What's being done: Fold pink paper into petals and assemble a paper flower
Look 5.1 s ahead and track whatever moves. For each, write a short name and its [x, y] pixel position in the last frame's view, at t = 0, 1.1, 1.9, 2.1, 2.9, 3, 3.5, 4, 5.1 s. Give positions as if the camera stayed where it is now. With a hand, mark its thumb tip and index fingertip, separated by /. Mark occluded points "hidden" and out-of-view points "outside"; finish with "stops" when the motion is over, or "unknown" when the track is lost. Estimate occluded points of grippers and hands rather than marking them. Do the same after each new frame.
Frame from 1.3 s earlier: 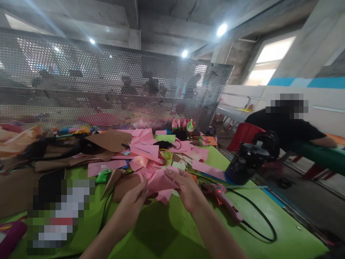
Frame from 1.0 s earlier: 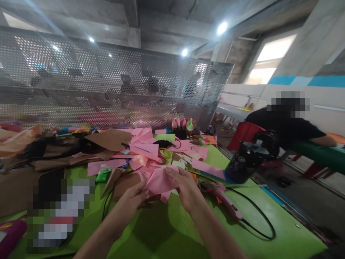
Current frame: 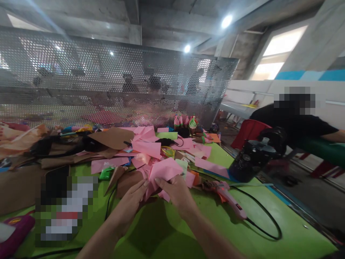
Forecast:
folded pink paper petal: [163, 173] [162, 172] [159, 190] [159, 190] [161, 170] [163, 172] [160, 175] [157, 174] [156, 177]
left hand: [148, 182]/[152, 179] [152, 180]/[155, 181] [152, 189]/[159, 187] [153, 190]/[158, 190] [148, 177]/[148, 171] [153, 183]/[152, 175] [146, 174]/[150, 174] [146, 174]/[150, 176] [142, 174]/[143, 184]
right hand: [154, 178]/[159, 186] [158, 174]/[161, 180] [156, 182]/[155, 180] [157, 180]/[157, 182] [154, 177]/[155, 179] [156, 175]/[155, 176] [153, 179]/[148, 177] [152, 177]/[146, 177] [147, 182]/[143, 179]

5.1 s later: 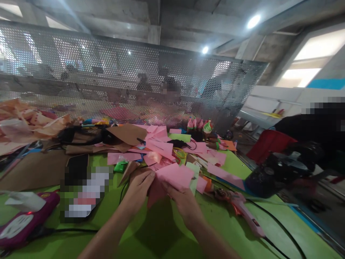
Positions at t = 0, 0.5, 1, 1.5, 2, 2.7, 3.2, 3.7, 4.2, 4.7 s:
folded pink paper petal: [170, 178] [171, 177] [172, 178] [172, 178] [161, 172] [175, 168] [177, 167] [176, 167] [173, 169] [172, 185]
left hand: [157, 172]/[157, 182] [159, 174]/[159, 184] [160, 175]/[159, 184] [159, 174]/[158, 184] [152, 168]/[153, 175] [164, 178]/[163, 182] [165, 178]/[163, 187] [164, 177]/[158, 188] [163, 175]/[158, 185] [161, 180]/[156, 192]
right hand: [162, 181]/[157, 178] [162, 181]/[157, 176] [162, 182]/[155, 176] [161, 182]/[156, 180] [161, 181]/[164, 184] [170, 175]/[168, 177] [172, 175]/[172, 179] [172, 174]/[171, 179] [168, 177]/[167, 183] [178, 174]/[179, 162]

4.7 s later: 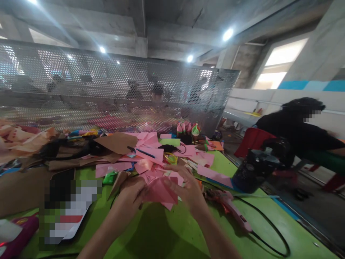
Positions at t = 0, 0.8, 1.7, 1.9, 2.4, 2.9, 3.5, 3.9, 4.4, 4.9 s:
folded pink paper petal: [161, 191] [163, 201] [161, 205] [161, 207] [162, 206] [165, 195] [164, 198] [162, 200] [158, 204] [159, 196]
left hand: [150, 187]/[146, 201] [152, 193]/[146, 208] [148, 196]/[148, 206] [147, 196]/[147, 206] [151, 197]/[151, 207] [141, 183]/[142, 195] [146, 190]/[147, 195] [150, 191]/[148, 200] [151, 192]/[152, 200] [147, 187]/[148, 195]
right hand: [166, 179]/[167, 167] [160, 186]/[160, 187] [154, 193]/[154, 192] [154, 194]/[156, 195] [156, 192]/[156, 192] [167, 181]/[167, 184] [162, 183]/[162, 187] [159, 188]/[160, 191] [157, 192]/[156, 194] [165, 179]/[163, 174]

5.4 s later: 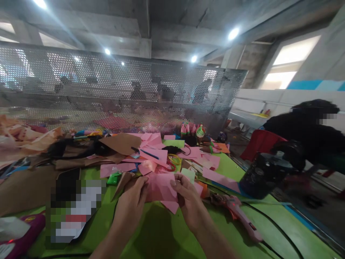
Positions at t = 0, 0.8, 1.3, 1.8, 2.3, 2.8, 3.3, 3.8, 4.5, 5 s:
folded pink paper petal: [161, 187] [163, 191] [162, 196] [160, 200] [158, 201] [159, 198] [161, 195] [158, 196] [159, 189] [159, 190]
left hand: [146, 184]/[149, 183] [151, 189]/[155, 181] [151, 185]/[158, 181] [149, 187]/[156, 189] [152, 186]/[158, 187] [152, 185]/[157, 192] [152, 185]/[159, 187] [152, 185]/[156, 190] [148, 180]/[152, 178] [148, 182]/[152, 180]
right hand: [170, 180]/[173, 179] [165, 188]/[164, 187] [166, 195]/[170, 188] [165, 196]/[168, 189] [163, 190]/[161, 188] [162, 189]/[159, 187] [161, 190]/[157, 189] [161, 188]/[158, 185] [160, 194]/[160, 175] [160, 192]/[162, 175]

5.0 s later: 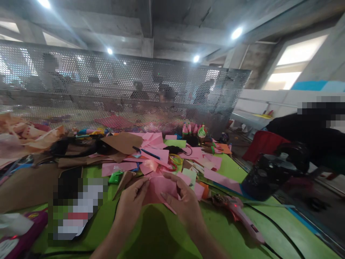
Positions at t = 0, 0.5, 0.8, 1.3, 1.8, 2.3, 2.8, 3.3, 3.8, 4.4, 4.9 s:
folded pink paper petal: [160, 190] [160, 193] [162, 194] [166, 202] [164, 205] [164, 205] [164, 207] [164, 210] [159, 199] [159, 198] [150, 193]
left hand: [149, 182]/[153, 179] [151, 180]/[155, 181] [152, 181]/[155, 188] [155, 186]/[160, 192] [160, 189]/[164, 197] [159, 191]/[165, 195] [160, 192]/[165, 199] [161, 191]/[163, 199] [152, 182]/[156, 183] [153, 182]/[155, 180] [146, 177]/[146, 180]
right hand: [162, 192]/[164, 175] [177, 190]/[166, 177] [173, 194]/[166, 173] [172, 190]/[162, 183] [169, 191]/[162, 189] [167, 191]/[161, 189] [167, 191]/[162, 191] [169, 191]/[160, 190] [163, 196]/[157, 186] [164, 198]/[154, 186] [166, 194]/[163, 192]

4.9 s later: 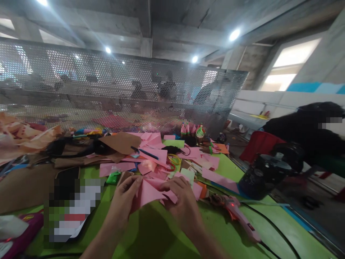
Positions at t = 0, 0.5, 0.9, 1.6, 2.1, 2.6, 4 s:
folded pink paper petal: [148, 194] [149, 193] [144, 192] [156, 201] [157, 199] [160, 203] [157, 206]
left hand: [144, 177]/[144, 180] [146, 178]/[145, 181] [143, 177]/[142, 180] [151, 185]/[152, 186] [152, 192]/[158, 188] [152, 195]/[159, 193] [153, 192]/[160, 189]
right hand: [164, 194]/[161, 192] [166, 188]/[163, 187] [171, 180]/[167, 181] [163, 188]/[161, 189] [161, 191]/[160, 191] [163, 192]/[162, 194] [162, 192]/[161, 194]

